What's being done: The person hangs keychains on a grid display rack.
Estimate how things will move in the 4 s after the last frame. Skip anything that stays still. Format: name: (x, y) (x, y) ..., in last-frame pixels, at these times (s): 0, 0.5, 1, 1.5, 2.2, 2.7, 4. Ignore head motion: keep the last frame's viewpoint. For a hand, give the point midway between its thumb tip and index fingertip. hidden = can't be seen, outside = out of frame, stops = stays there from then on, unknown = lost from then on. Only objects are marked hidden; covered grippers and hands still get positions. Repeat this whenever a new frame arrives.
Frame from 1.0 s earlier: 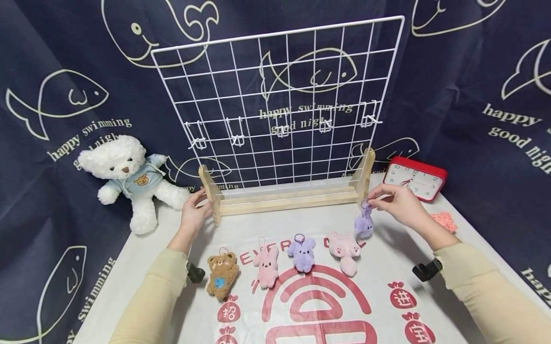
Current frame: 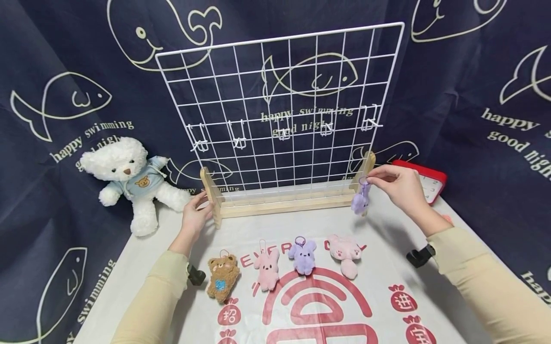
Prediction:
purple long-eared plush keychain: (361, 201) (366, 187) (372, 174) (377, 160) (372, 152) (366, 151) (366, 150)
right hand: (375, 177) (383, 161) (389, 144) (398, 125) (394, 118) (385, 117) (388, 143)

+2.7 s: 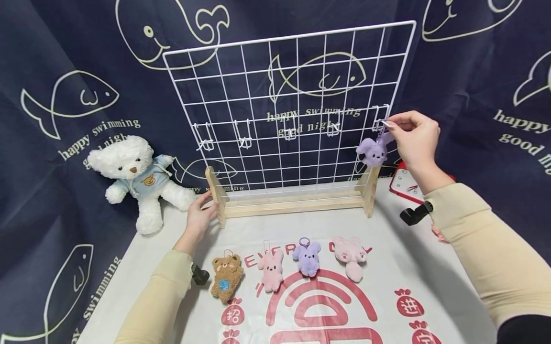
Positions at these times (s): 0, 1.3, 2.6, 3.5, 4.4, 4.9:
right hand: (394, 118) (396, 144) (350, 228) (348, 239) (355, 236) (355, 229)

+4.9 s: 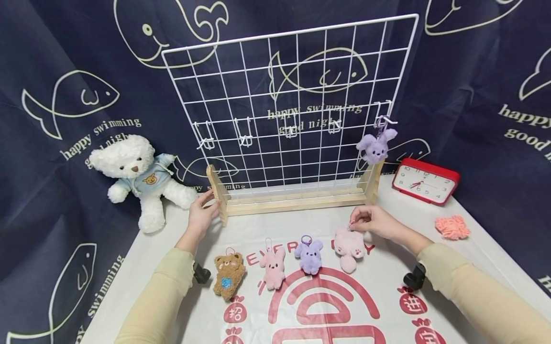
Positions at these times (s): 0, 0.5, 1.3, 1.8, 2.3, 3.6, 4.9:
pale pink round plush keychain: (350, 247) (347, 242) (342, 209) (343, 191) (340, 183) (336, 156) (335, 153)
right hand: (357, 227) (354, 218) (351, 194) (352, 175) (349, 161) (346, 131) (345, 125)

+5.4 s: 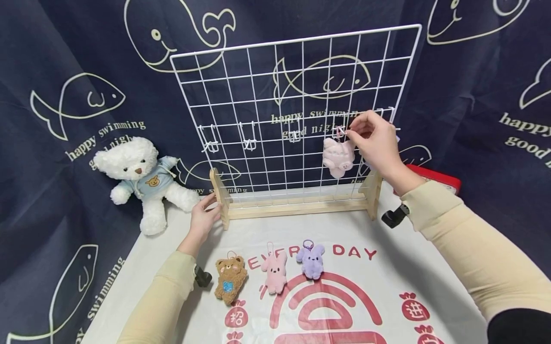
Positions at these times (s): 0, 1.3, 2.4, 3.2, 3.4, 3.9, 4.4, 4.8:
right hand: (356, 128) (320, 222) (316, 241) (313, 245) (314, 245) (317, 240) (317, 231) (318, 229)

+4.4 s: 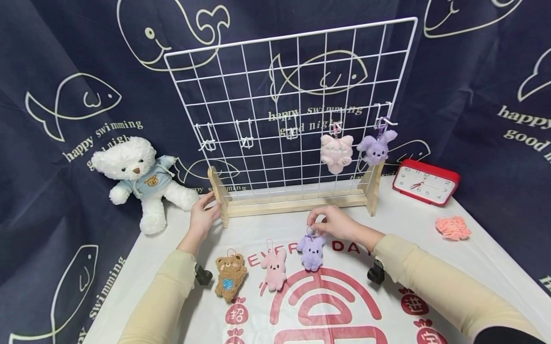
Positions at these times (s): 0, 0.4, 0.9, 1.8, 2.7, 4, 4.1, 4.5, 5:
purple short-eared plush keychain: (312, 251) (312, 248) (313, 238) (306, 204) (301, 186) (295, 163) (294, 163) (294, 159) (292, 158)
right hand: (316, 228) (316, 226) (315, 217) (307, 187) (305, 161) (299, 131) (299, 130) stops

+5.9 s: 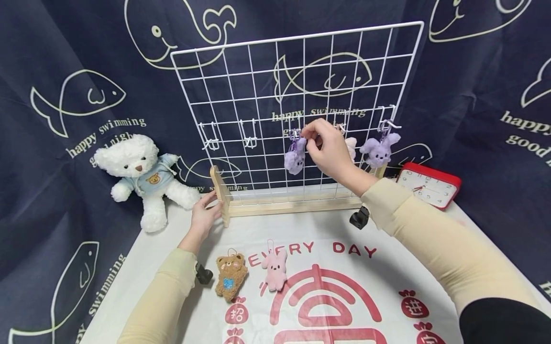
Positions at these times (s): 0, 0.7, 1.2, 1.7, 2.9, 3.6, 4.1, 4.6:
pink bunny plush keychain: (275, 269) (275, 269) (275, 269) (275, 269) (275, 269) (276, 269) (274, 257) (269, 239)
right hand: (314, 137) (308, 179) (281, 216) (270, 235) (274, 236) (268, 235) (268, 226) (267, 215)

